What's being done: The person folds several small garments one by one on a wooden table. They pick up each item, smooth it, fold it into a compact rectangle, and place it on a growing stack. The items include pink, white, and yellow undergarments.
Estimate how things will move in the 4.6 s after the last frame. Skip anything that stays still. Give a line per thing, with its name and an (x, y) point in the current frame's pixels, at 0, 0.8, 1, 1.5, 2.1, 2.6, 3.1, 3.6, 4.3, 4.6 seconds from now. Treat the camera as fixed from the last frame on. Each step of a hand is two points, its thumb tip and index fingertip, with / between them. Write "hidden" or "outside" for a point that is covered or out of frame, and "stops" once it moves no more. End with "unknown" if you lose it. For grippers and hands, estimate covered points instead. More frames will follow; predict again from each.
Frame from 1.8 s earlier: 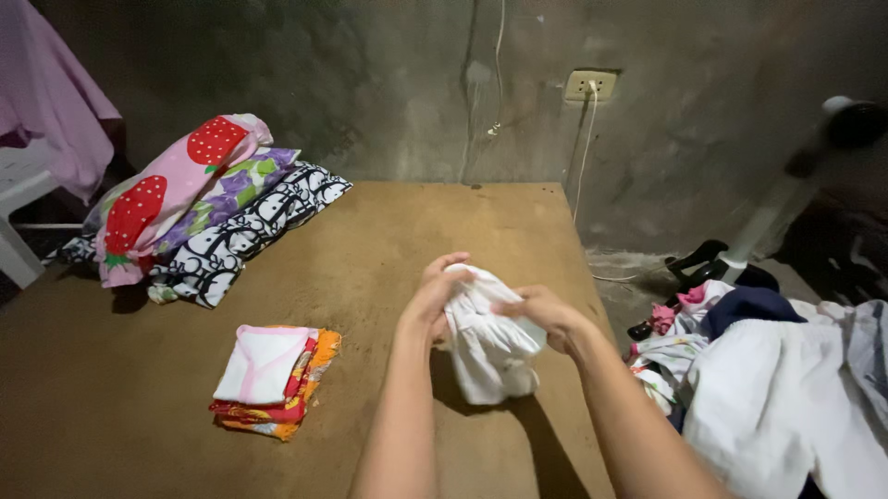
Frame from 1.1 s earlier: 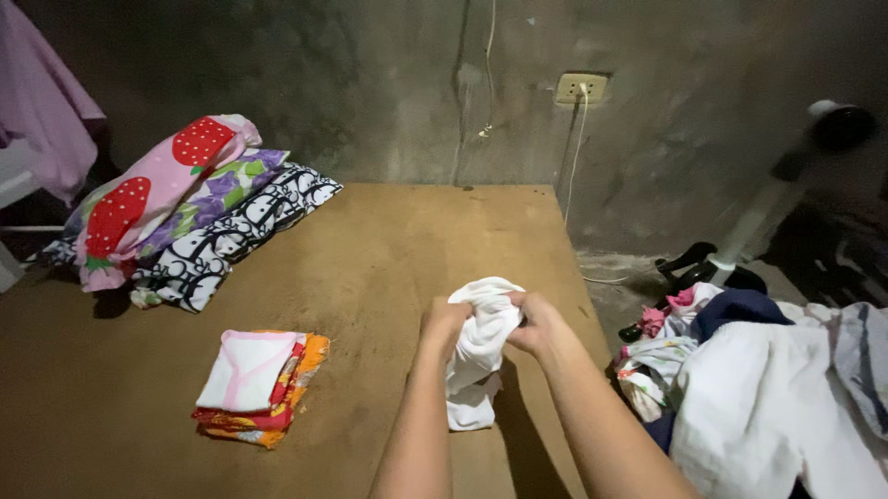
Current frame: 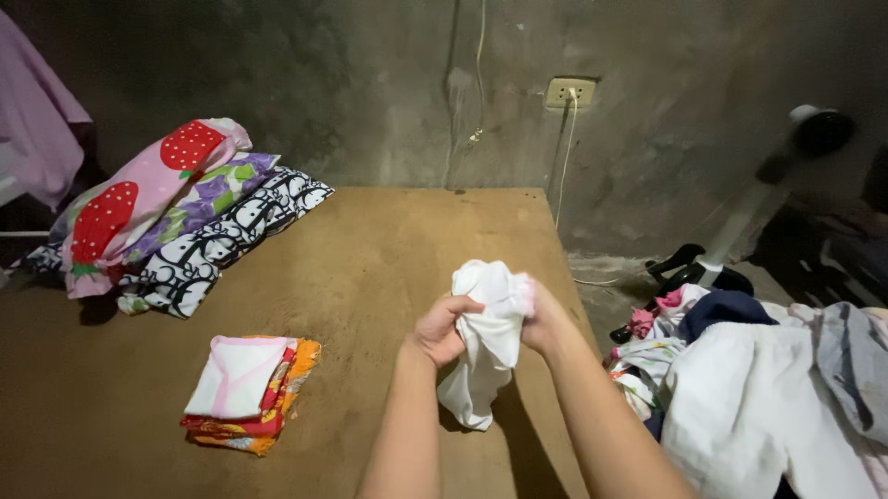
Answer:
white baby pants: (487, 333) (467, 327) (463, 346) (482, 345) (524, 337) (494, 287) (508, 321) (513, 285) (528, 305) (531, 304)
left hand: (478, 305)/(494, 287) (419, 283)/(423, 279) (475, 298)/(481, 284) (485, 303)/(478, 295) (483, 301)/(475, 285) (417, 231)/(416, 229) (456, 230)/(460, 235) (474, 211)/(462, 200) (470, 218)/(484, 206) (474, 216)/(479, 202)
right hand: (514, 270)/(494, 274) (598, 278)/(591, 280) (526, 311)/(516, 290) (501, 271)/(500, 295) (546, 234)/(547, 239) (562, 240)/(567, 235) (569, 224)/(578, 211) (571, 214)/(585, 200) (598, 221)/(597, 212) (575, 234)/(561, 212)

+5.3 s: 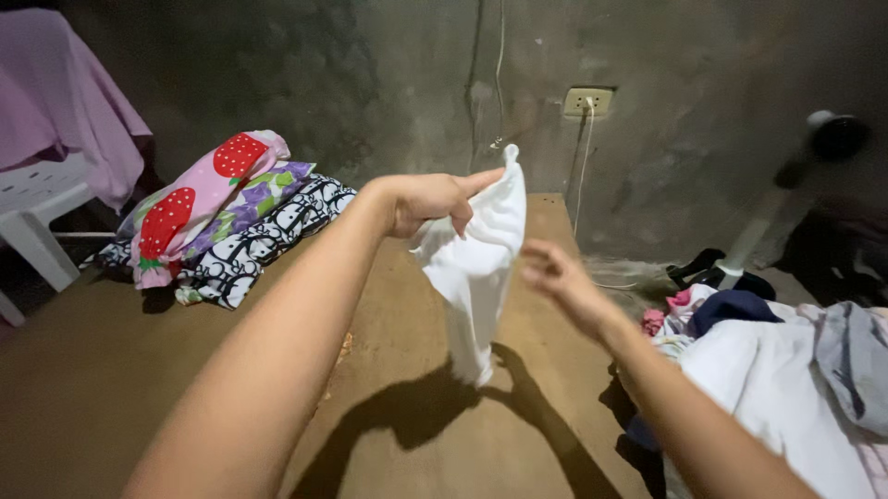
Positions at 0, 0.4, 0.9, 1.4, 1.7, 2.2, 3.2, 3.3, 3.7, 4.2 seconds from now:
white baby pants: (476, 268) (473, 290) (476, 375) (488, 375) (462, 377) (436, 371) (437, 373) (430, 373) (417, 374) (422, 371)
left hand: (458, 236)/(509, 172) (433, 247)/(483, 171) (402, 390)/(397, 337) (481, 370)/(471, 348) (522, 387)/(521, 359) (464, 360)/(449, 352) (488, 389)/(468, 344) (467, 362)/(456, 344) (403, 364)/(420, 362) (399, 369)/(393, 368)
right hand: (520, 273)/(521, 246) (509, 367)/(495, 347) (565, 358)/(572, 340) (567, 378)/(564, 347) (568, 370)/(558, 349) (483, 351)/(487, 341) (491, 354)/(495, 357) (480, 346)/(483, 348) (418, 375)/(421, 354) (409, 399)/(423, 360)

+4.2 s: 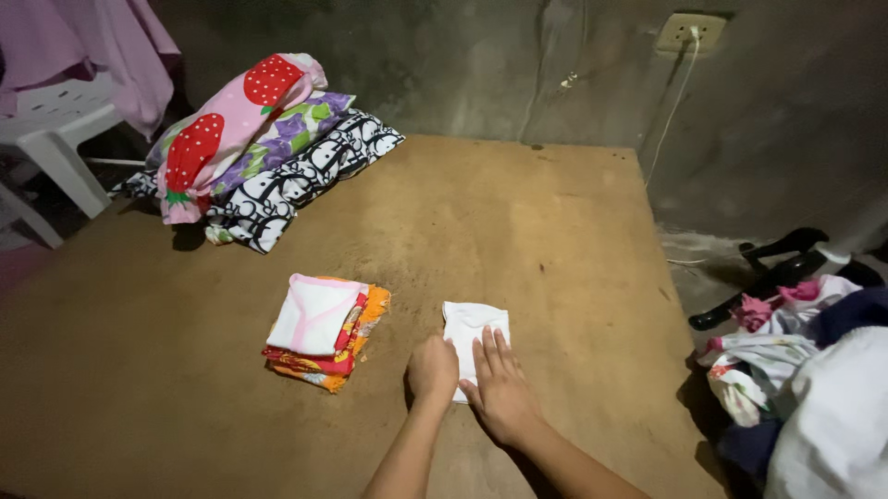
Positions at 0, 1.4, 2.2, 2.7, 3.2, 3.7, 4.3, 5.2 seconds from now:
white baby pants: (472, 344) (415, 348) (412, 331) (403, 331) stops
yellow baby pants: hidden hidden hidden outside outside outside outside (575, 337)
left hand: (451, 342)/(443, 339) (398, 340)/(401, 311) (412, 344)/(398, 317) (618, 257)/(610, 247) outside outside outside (569, 301)/(568, 286)
right hand: (462, 379)/(479, 337) (426, 330)/(449, 297) (417, 362)/(433, 310) (604, 263)/(583, 266) outside outside outside (577, 309)/(575, 316)

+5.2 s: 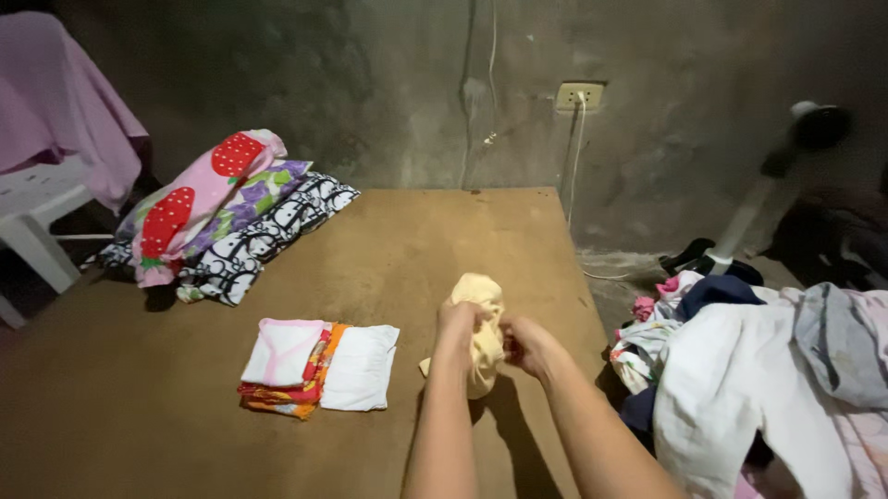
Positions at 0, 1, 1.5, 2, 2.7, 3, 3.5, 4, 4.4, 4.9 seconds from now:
yellow baby pants: (480, 333) (491, 342) (490, 334) (489, 330) (496, 333) (495, 336) (495, 328) (488, 310) (483, 352) (499, 332)
left hand: (482, 310)/(483, 299) (464, 321)/(471, 321) (455, 324)/(454, 312) (465, 314)/(461, 299) (469, 321)/(469, 311) (465, 311)/(484, 300) (464, 290)/(489, 281) (474, 321)/(468, 284) (444, 306)/(454, 314) (470, 316)/(473, 311)
right hand: (496, 318)/(495, 324) (511, 307)/(495, 304) (510, 297)/(499, 297) (507, 305)/(502, 306) (514, 306)/(504, 300) (516, 298)/(496, 295) (514, 287)/(494, 290) (549, 270)/(545, 262) (559, 290)/(565, 279) (515, 289)/(507, 277)

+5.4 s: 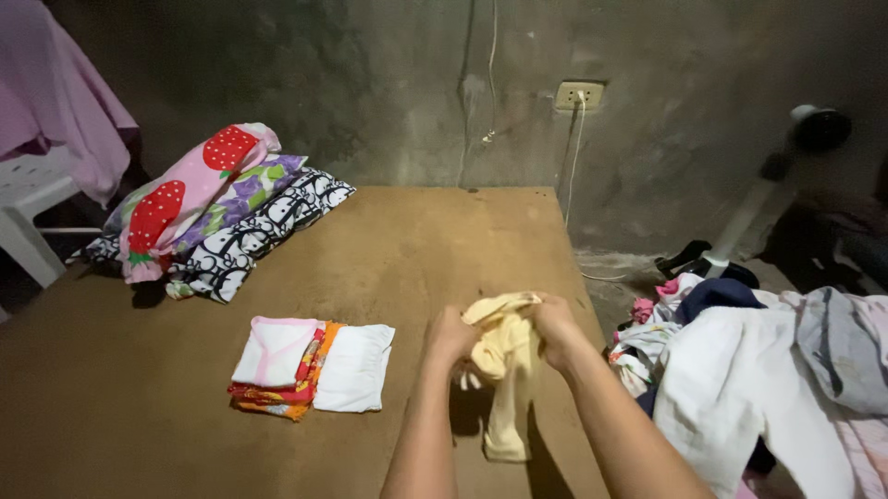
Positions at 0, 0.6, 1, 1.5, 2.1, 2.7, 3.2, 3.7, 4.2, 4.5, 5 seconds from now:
yellow baby pants: (504, 353) (504, 336) (499, 324) (503, 325) (514, 327) (484, 322) (488, 350) (512, 349) (490, 332) (479, 339) (528, 258)
left hand: (478, 328)/(478, 316) (470, 316)/(458, 299) (466, 293)/(485, 288) (483, 316)/(494, 305) (499, 286)/(516, 284) (410, 300)/(403, 305) (504, 292)/(501, 283) (463, 292)/(468, 273) (494, 261)/(498, 261) (520, 267)/(514, 249) (474, 218)/(474, 222)
right hand: (522, 313)/(510, 301) (510, 302)/(500, 295) (506, 299)/(490, 292) (521, 294)/(500, 285) (521, 293)/(505, 291) (626, 275)/(620, 283) (510, 303)/(505, 266) (543, 283)/(535, 265) (528, 273)/(516, 273) (519, 265)/(512, 256) (598, 222)/(576, 201)

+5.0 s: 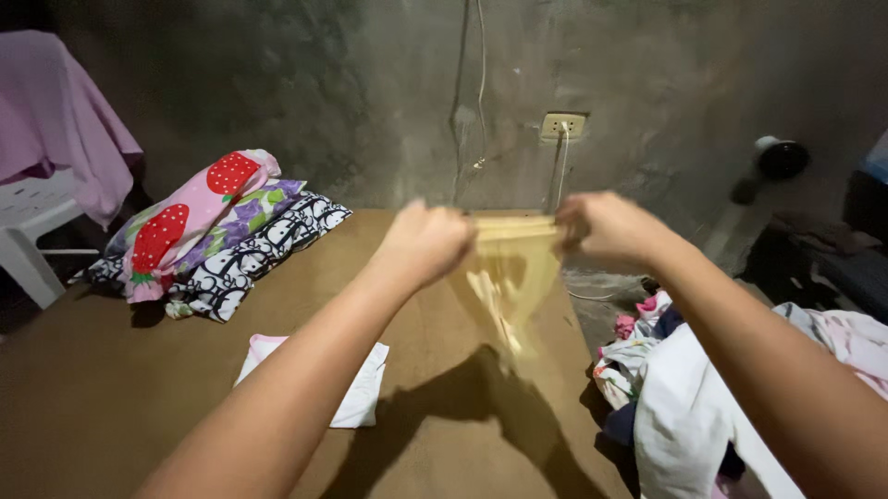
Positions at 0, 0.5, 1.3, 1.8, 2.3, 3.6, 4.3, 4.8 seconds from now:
yellow baby pants: (509, 277) (521, 313) (512, 308) (521, 347) (487, 305) (465, 397) stops
left hand: (459, 240)/(459, 244) (470, 264)/(475, 252) (493, 240)/(501, 225) (521, 247)/(500, 233) (499, 256)/(548, 224) (411, 396)/(401, 365) (481, 419)/(481, 385) (468, 396)/(469, 372)
right hand: (574, 244)/(553, 225) (547, 261)/(559, 267) (547, 287)/(539, 283) (506, 279)/(492, 272) (499, 353)/(500, 340) (550, 370)/(576, 369) (542, 376)/(551, 381) (553, 368)/(560, 369)

